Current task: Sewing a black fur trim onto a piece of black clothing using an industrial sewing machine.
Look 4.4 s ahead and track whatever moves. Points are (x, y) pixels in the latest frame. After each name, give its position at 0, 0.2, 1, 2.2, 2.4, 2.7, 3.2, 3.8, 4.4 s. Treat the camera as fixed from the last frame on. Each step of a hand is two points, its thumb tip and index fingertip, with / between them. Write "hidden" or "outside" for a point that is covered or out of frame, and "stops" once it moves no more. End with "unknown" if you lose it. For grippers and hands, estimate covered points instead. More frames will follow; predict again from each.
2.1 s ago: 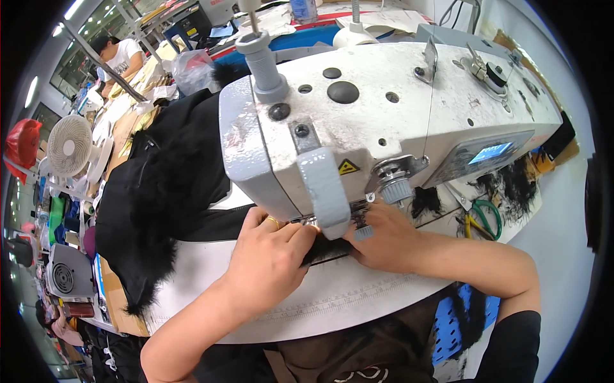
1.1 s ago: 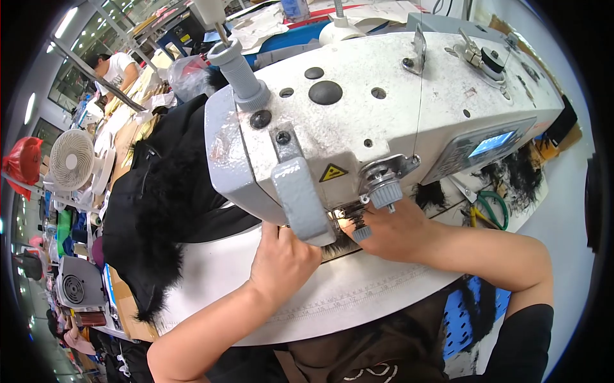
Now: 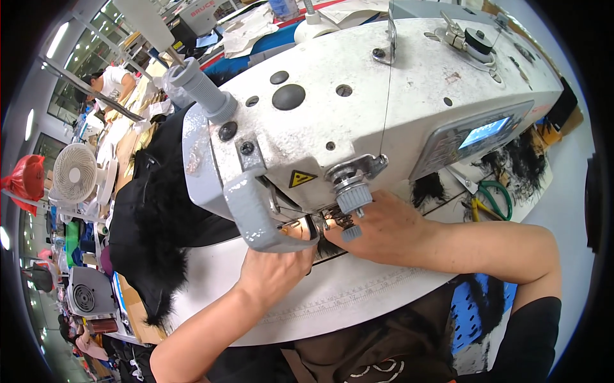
left hand: (296, 243)/(301, 228) (299, 247)/(302, 231) (300, 238)/(298, 233) (299, 259)/(311, 245) (287, 246)/(297, 238) (285, 237)/(290, 223) (287, 240)/(293, 228) (294, 246)/(302, 223) (298, 236)/(306, 222)
right hand: (345, 231)/(337, 224) (350, 230)/(335, 222) (359, 225)/(351, 213) (354, 239)/(325, 235) (358, 241)/(336, 236) (352, 235)/(333, 225) (343, 224)/(342, 212) (354, 229)/(344, 222) (364, 215)/(365, 212)

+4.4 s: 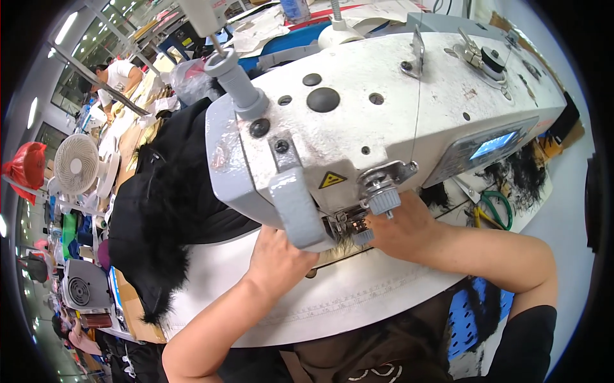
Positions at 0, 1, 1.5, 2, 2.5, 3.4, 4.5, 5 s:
left hand: (303, 238)/(312, 224) (307, 241)/(306, 237) (303, 264)/(311, 252) (305, 261)/(318, 237) (295, 257)/(299, 243) (303, 245)/(303, 234) (304, 244)/(305, 237) (311, 244)/(311, 235)
right hand: (370, 219)/(371, 217) (367, 221)/(363, 214) (359, 243)/(341, 240) (364, 249)/(358, 238) (359, 238)/(345, 228) (354, 241)/(352, 228) (364, 233)/(356, 224) (367, 224)/(368, 219)

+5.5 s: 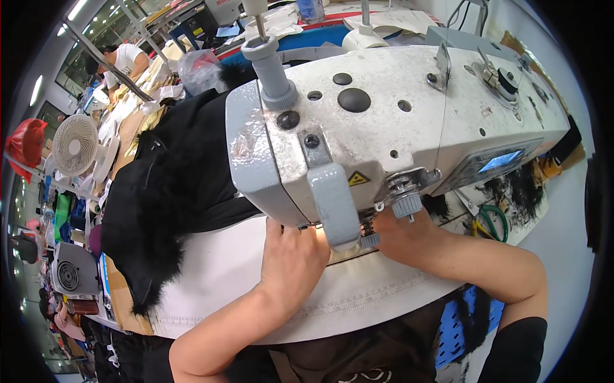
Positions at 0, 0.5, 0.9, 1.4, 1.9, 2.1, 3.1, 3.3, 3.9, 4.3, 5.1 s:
black garment with fur trim: (178, 184) (178, 187) (174, 190) (177, 194) (137, 217) (107, 275) (84, 356) (136, 289) (130, 294) outside outside
left hand: (309, 246)/(307, 238) (308, 247)/(304, 244) (323, 269)/(325, 247) (295, 249)/(304, 229) (188, 208)/(196, 209) (173, 271)/(183, 259) outside/(281, 380) outside (230, 330)/(199, 324) (210, 355)/(179, 350) outside
right hand: (374, 226)/(376, 224) (376, 226)/(378, 225) (362, 242)/(349, 230) (362, 252)/(344, 240) (376, 283)/(360, 263) (356, 311)/(344, 290) (271, 370)/(257, 347) (243, 324)/(235, 285) (176, 377)/(172, 372) unknown

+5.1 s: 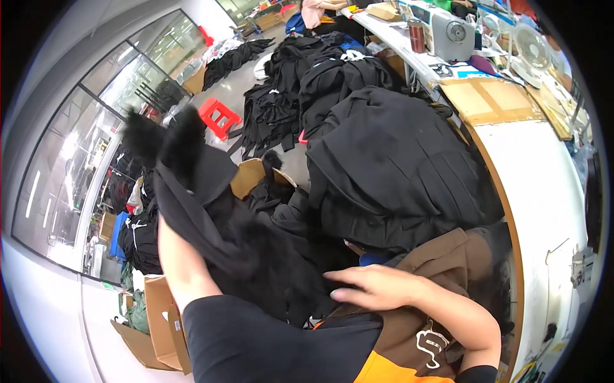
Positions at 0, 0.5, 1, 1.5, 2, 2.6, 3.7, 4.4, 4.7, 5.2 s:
black garment with fur trim: (240, 235) (280, 239) (289, 207) stops
black zippered garment with white logo: (393, 158) (393, 158) (419, 164) (422, 166) (485, 212) (517, 216) (540, 187) (551, 196) (525, 174) (522, 165)
left hand: (215, 208)/(210, 195) (338, 275)/(326, 273) (417, 197)/(421, 172) (491, 284)/(485, 273) (444, 229)/(451, 171) (511, 101)/(521, 96) (541, 165)/(547, 159) (535, 108)/(535, 116) (496, 134)/(492, 131) (523, 224)/(516, 227)
right hand: (341, 297)/(331, 271) (419, 281)/(418, 266) (443, 309)/(450, 295) (452, 251)/(470, 225) (475, 244)/(491, 219) (552, 278)/(566, 257) (539, 247)/(539, 248) (543, 261)/(541, 266) (510, 238)/(524, 235) (518, 238)/(528, 225)

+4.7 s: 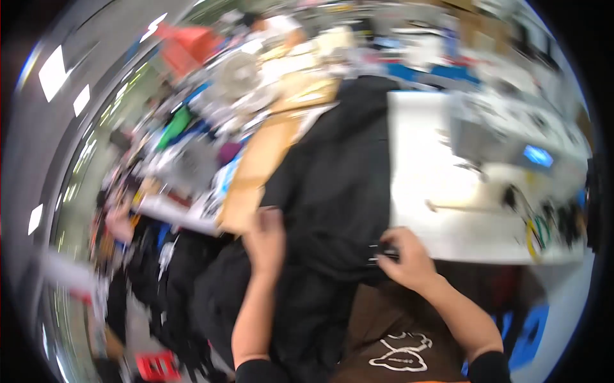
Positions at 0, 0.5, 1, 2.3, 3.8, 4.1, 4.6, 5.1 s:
black zippered garment with white logo: (331, 191) (320, 201) (318, 210) (315, 200) (322, 179) (341, 194) (339, 198) (340, 186)
left hand: (275, 214)/(271, 213) (376, 241)/(375, 246) (393, 238)/(385, 227) (378, 219)/(377, 226) (219, 133)/(223, 139) (313, 214)/(293, 177) (225, 164)/(232, 164) (414, 204)/(411, 185)
right hand: (383, 256)/(388, 236) (388, 245)/(382, 222) (398, 230)/(397, 231) (383, 227)/(382, 232) (404, 193)/(398, 175) (392, 244)/(406, 197) (430, 198)/(420, 199) (442, 192)/(421, 192)

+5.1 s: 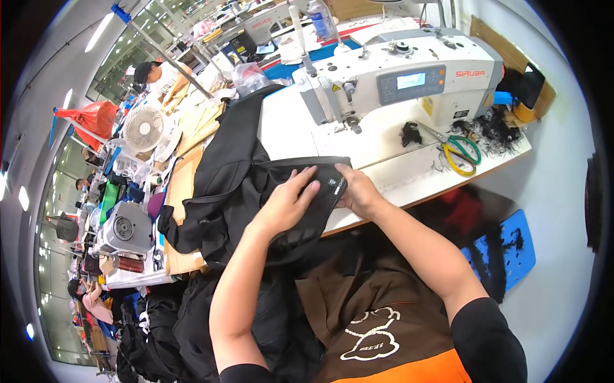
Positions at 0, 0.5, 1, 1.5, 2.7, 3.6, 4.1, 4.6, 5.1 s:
black zippered garment with white logo: (245, 196) (260, 198) (267, 169) (269, 155) (269, 173) (263, 157) (268, 168) (272, 162) (283, 151)
left hand: (312, 185)/(308, 170) (328, 191)/(308, 171) (329, 166)/(323, 152) (332, 148)/(335, 134) (293, 250)/(286, 220) (280, 200)/(270, 189) (254, 235)/(251, 211) (238, 223)/(232, 194) (224, 196)/(230, 181)
right hand: (338, 163)/(322, 172) (353, 223)/(361, 226) (358, 200)/(354, 181) (354, 186)/(352, 163) (311, 275)/(297, 256) (268, 171)/(267, 148) (273, 222)/(261, 212) (306, 263)/(302, 252) (353, 178)/(347, 165)

